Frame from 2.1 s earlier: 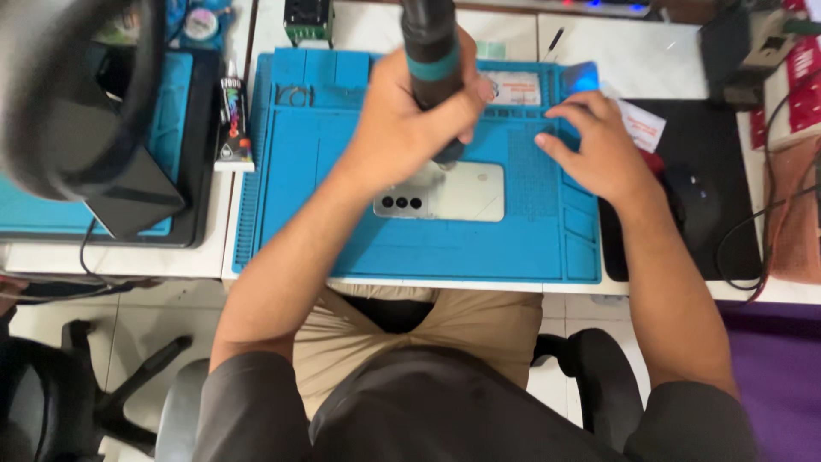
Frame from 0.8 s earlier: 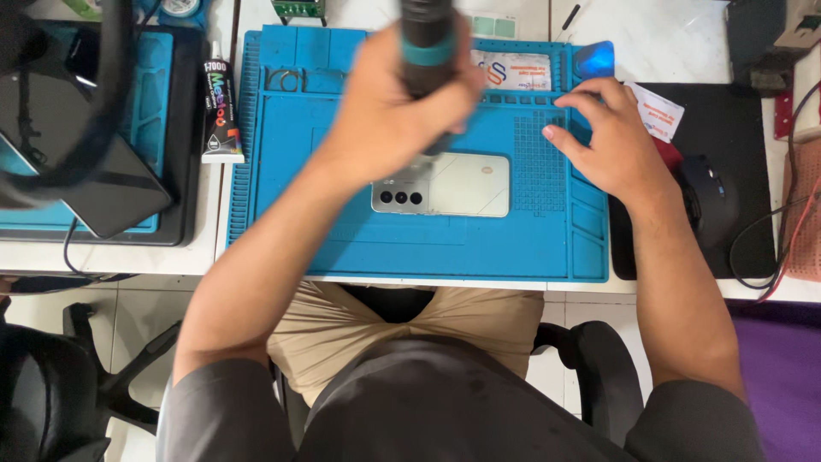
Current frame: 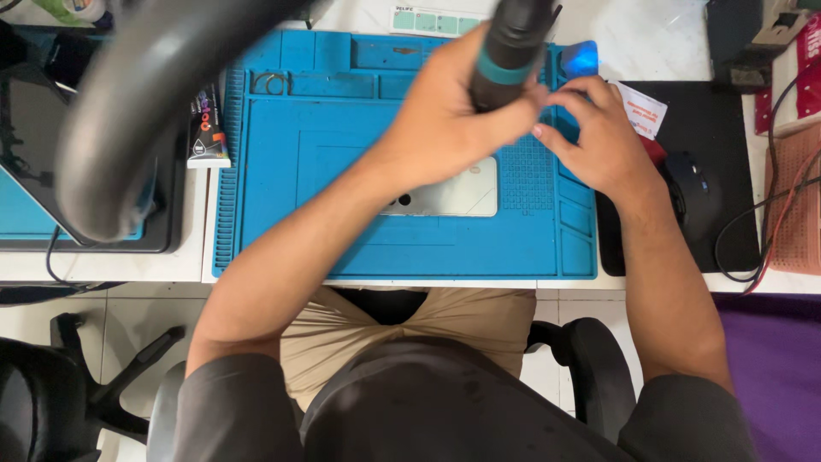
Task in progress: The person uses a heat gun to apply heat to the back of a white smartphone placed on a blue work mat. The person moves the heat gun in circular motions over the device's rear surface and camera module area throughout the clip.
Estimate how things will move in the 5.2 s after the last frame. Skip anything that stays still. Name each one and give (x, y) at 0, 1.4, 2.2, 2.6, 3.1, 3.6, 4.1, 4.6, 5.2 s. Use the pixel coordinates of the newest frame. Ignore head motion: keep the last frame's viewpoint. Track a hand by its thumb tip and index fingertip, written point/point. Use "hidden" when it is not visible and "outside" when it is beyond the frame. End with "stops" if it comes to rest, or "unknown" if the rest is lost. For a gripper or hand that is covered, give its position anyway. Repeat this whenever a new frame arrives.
black heat gun with teal ring and hose: (502, 74) (499, 94) (254, 76) (414, 87) (453, 97) (275, 69) (500, 91) (226, 79) (465, 95)
left hand: (532, 108)/(531, 74) (541, 115)/(529, 92) (333, 80)/(305, 73) (468, 96)/(450, 86) (500, 120)/(480, 107) (342, 79)/(316, 67) (549, 110)/(528, 97) (302, 82)/(275, 78) (515, 109)/(495, 97)

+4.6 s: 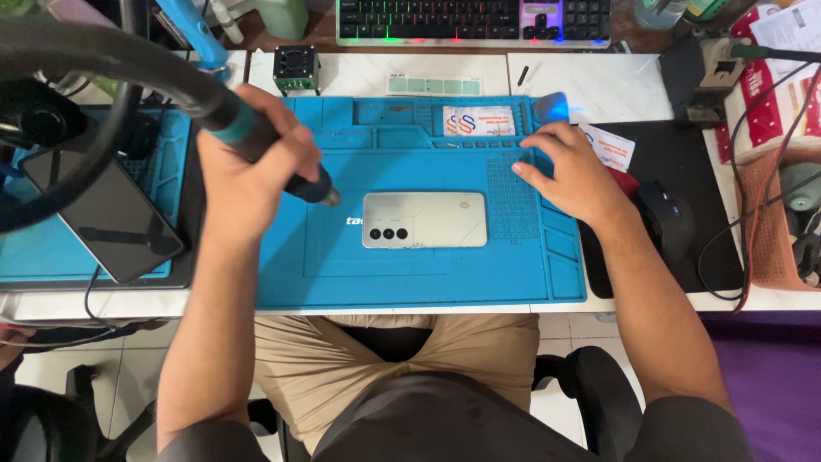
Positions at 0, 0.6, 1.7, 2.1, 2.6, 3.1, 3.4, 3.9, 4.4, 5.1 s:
black heat gun with teal ring and hose: (250, 136) (440, 140) (497, 133) (473, 196) (325, 220) (321, 210) (419, 222) (479, 217) (339, 199) (431, 191)
left hand: (309, 136)/(288, 134) (483, 149)/(465, 141) (533, 149)/(520, 136) (511, 211)/(493, 202) (371, 226)/(350, 226) (368, 216)/(346, 212) (460, 226)/(438, 223) (519, 229)/(501, 220) (393, 213)/(370, 204) (473, 207)/(454, 198)

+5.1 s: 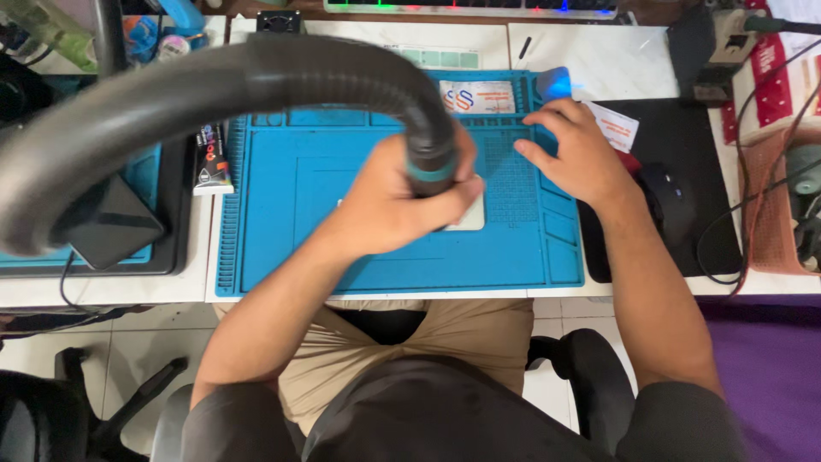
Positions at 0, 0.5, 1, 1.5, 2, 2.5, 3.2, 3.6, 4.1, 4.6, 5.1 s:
black heat gun with teal ring and hose: (431, 175) (284, 147) (351, 90) (481, 86) (505, 174) (386, 209) (298, 137) (358, 81) (378, 81) (353, 85) (309, 93)
left hand: (476, 192)/(456, 183) (343, 157)/(316, 148) (403, 108)/(379, 102) (523, 109)/(505, 102) (541, 195)/(522, 188) (433, 217)/(415, 210) (354, 144)/(328, 135) (411, 91)/(390, 83) (427, 84)/(406, 79) (408, 93)/(383, 83) (367, 106)/(342, 96)
right hand: (518, 150)/(527, 124) (519, 143)/(528, 121) (520, 124)/(526, 110) (522, 136)/(529, 116) (526, 138)/(528, 117) (523, 137)/(528, 121) (523, 137)/(527, 122) (527, 133)/(532, 116) (510, 148)/(524, 115) (510, 145)/(524, 112) (506, 142)/(520, 112)

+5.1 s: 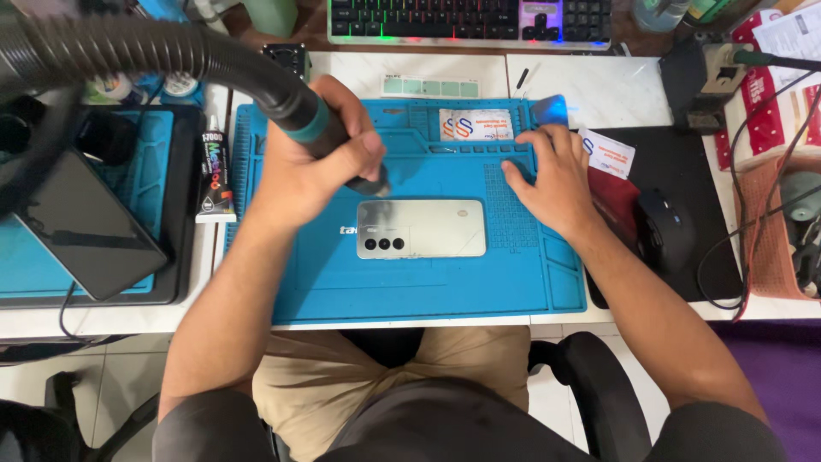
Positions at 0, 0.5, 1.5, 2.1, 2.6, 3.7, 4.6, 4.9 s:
black heat gun with teal ring and hose: (317, 131) (311, 122) (457, 162) (265, 156) (477, 163) (425, 149) (246, 143) (410, 154)
left hand: (373, 143)/(349, 134) (366, 142)/(342, 128) (504, 177)/(478, 169) (330, 161)/(306, 156) (526, 182)/(495, 173) (485, 159)/(455, 161) (315, 135)/(292, 146) (471, 161)/(440, 164)
right hand: (507, 169)/(520, 141) (520, 165)/(522, 141) (530, 165)/(521, 141) stops

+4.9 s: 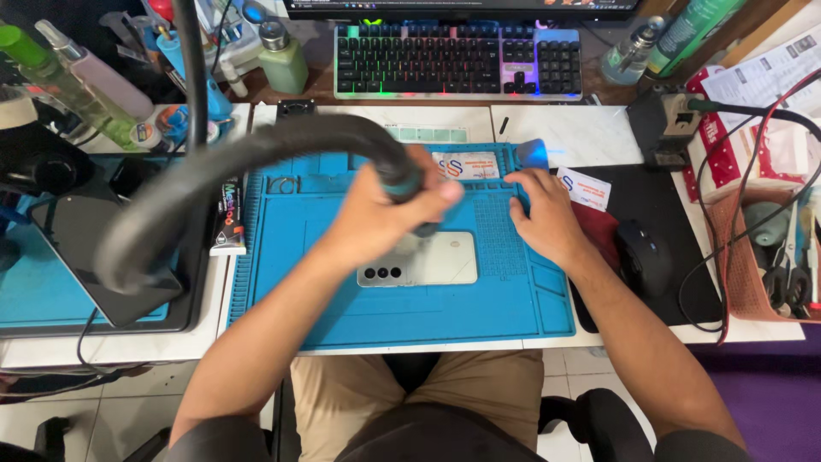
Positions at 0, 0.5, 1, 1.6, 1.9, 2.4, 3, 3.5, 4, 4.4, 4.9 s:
black heat gun with teal ring and hose: (403, 187) (451, 207) (234, 190) (474, 200) (368, 200) (296, 186) (424, 200) (215, 209) (426, 191) (421, 195) (251, 195)
left hand: (454, 192)/(429, 196) (499, 219)/(466, 217) (294, 178)/(274, 190) (522, 211)/(492, 211) (420, 207)/(395, 209) (355, 192)/(336, 198) (472, 214)/(442, 217) (275, 200)/(259, 208) (479, 195)/(455, 199) (473, 200)/(448, 203) (311, 186)/(291, 198)

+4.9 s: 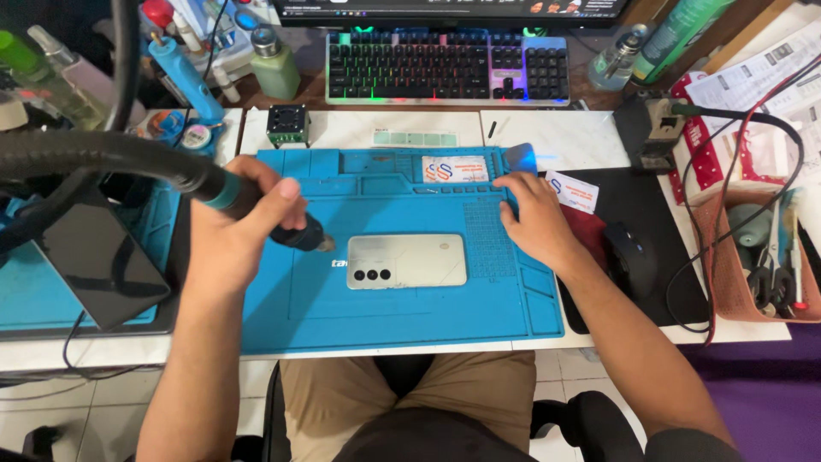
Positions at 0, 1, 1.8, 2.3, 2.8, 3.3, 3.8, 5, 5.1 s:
black heat gun with teal ring and hose: (237, 196) (459, 185) (425, 191) (431, 202) (467, 124) (433, 175) (426, 199) (434, 198) (432, 195)
left hand: (297, 187)/(277, 199) (506, 197)/(478, 201) (478, 194)/(450, 201) (480, 213)/(455, 216) (521, 140)/(492, 154) (489, 180)/(465, 195) (486, 190)/(461, 203) (483, 193)/(460, 207) (481, 196)/(458, 209)
right hand: (504, 206)/(497, 184) (504, 204)/(501, 182) (503, 206)/(497, 183) (503, 160)/(513, 146) (507, 165)/(510, 146) (506, 165)/(508, 153) (507, 165)/(510, 153) (506, 165)/(511, 145) (506, 166)/(510, 145)

